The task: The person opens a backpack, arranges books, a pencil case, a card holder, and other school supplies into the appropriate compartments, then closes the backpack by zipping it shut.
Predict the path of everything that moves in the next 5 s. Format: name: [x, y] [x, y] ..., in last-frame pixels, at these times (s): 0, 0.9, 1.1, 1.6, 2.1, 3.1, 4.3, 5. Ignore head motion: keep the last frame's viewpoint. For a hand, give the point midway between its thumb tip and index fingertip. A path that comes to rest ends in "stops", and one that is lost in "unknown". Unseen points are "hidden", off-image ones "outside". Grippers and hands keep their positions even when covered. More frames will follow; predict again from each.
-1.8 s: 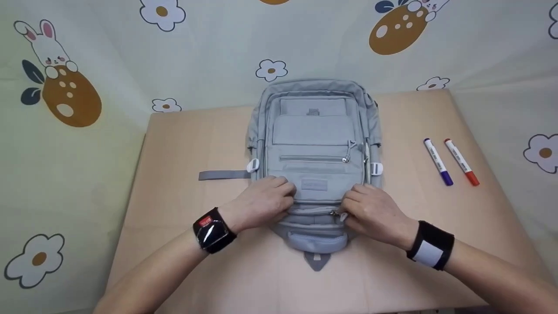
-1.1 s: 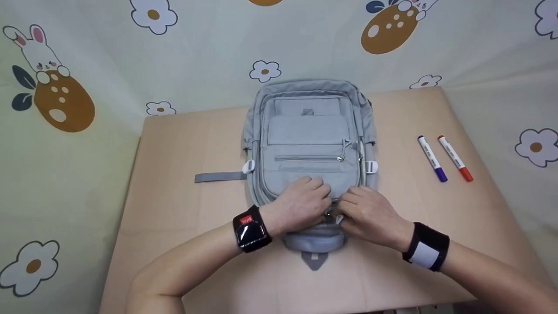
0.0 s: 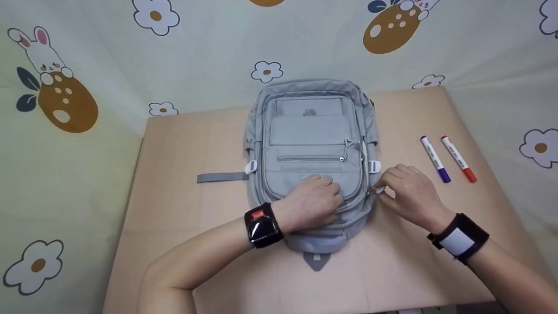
left hand: [333, 211] [357, 196] [355, 199] [355, 201] [354, 200] [346, 157] [348, 161] [354, 171]
right hand: [377, 191] [378, 174] [378, 162] [371, 135] [368, 134] [357, 149] [365, 181] [357, 194]

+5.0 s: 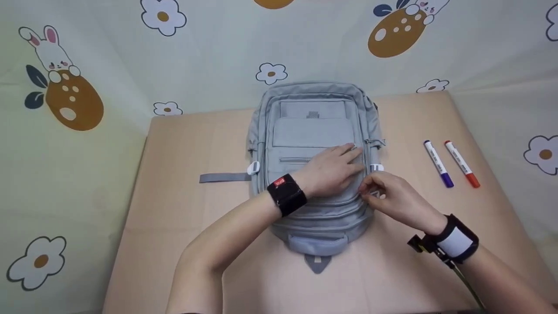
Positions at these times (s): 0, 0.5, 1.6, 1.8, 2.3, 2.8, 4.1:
left hand: [356, 174] [359, 196] [352, 198] [350, 198] [324, 207] [316, 207] [280, 205]
right hand: [359, 197] [362, 192] [359, 185] [360, 184] [361, 183] [332, 199] [320, 202]

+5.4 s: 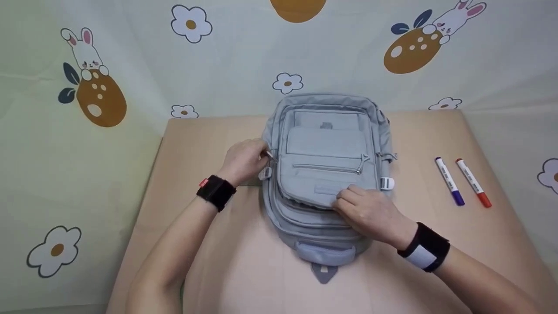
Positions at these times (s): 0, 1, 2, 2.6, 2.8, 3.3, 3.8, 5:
purple-capped marker: [450, 181] [450, 181] [441, 165] [441, 168] [442, 163] [381, 176] [324, 191] [331, 198]
red-capped marker: [473, 182] [473, 182] [473, 182] [473, 182] [473, 182] [473, 182] [473, 182] [463, 168]
left hand: [263, 159] [313, 191] [309, 160] [309, 150] stops
right hand: [332, 208] [333, 200] [433, 167] [444, 181] [442, 172] [386, 177] [326, 193] [457, 174]

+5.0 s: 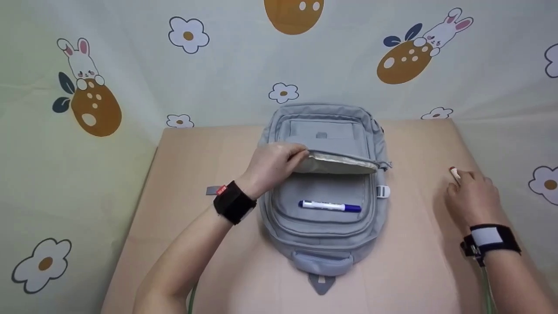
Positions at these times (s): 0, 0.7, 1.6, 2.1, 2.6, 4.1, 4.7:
red-capped marker: [457, 176] [442, 174] [323, 195] [330, 203] hidden hidden hidden
left hand: [305, 155] [305, 155] [305, 160] [307, 176] [302, 213] [266, 170] [265, 182]
right hand: [451, 182] [442, 184] [330, 197] [348, 194] [325, 215] [273, 169] [272, 172]

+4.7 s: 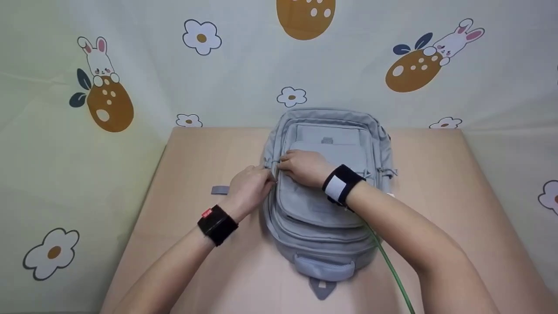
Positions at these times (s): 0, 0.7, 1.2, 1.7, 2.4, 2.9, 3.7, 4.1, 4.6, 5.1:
left hand: [269, 184] [268, 209] [269, 210] [271, 216] [301, 231] [303, 236] [301, 220] [301, 219] [346, 228] [345, 223]
right hand: [277, 174] [275, 173] [281, 193] [286, 203] [292, 207] [302, 233] [330, 231] [363, 227] [365, 226] [376, 218]

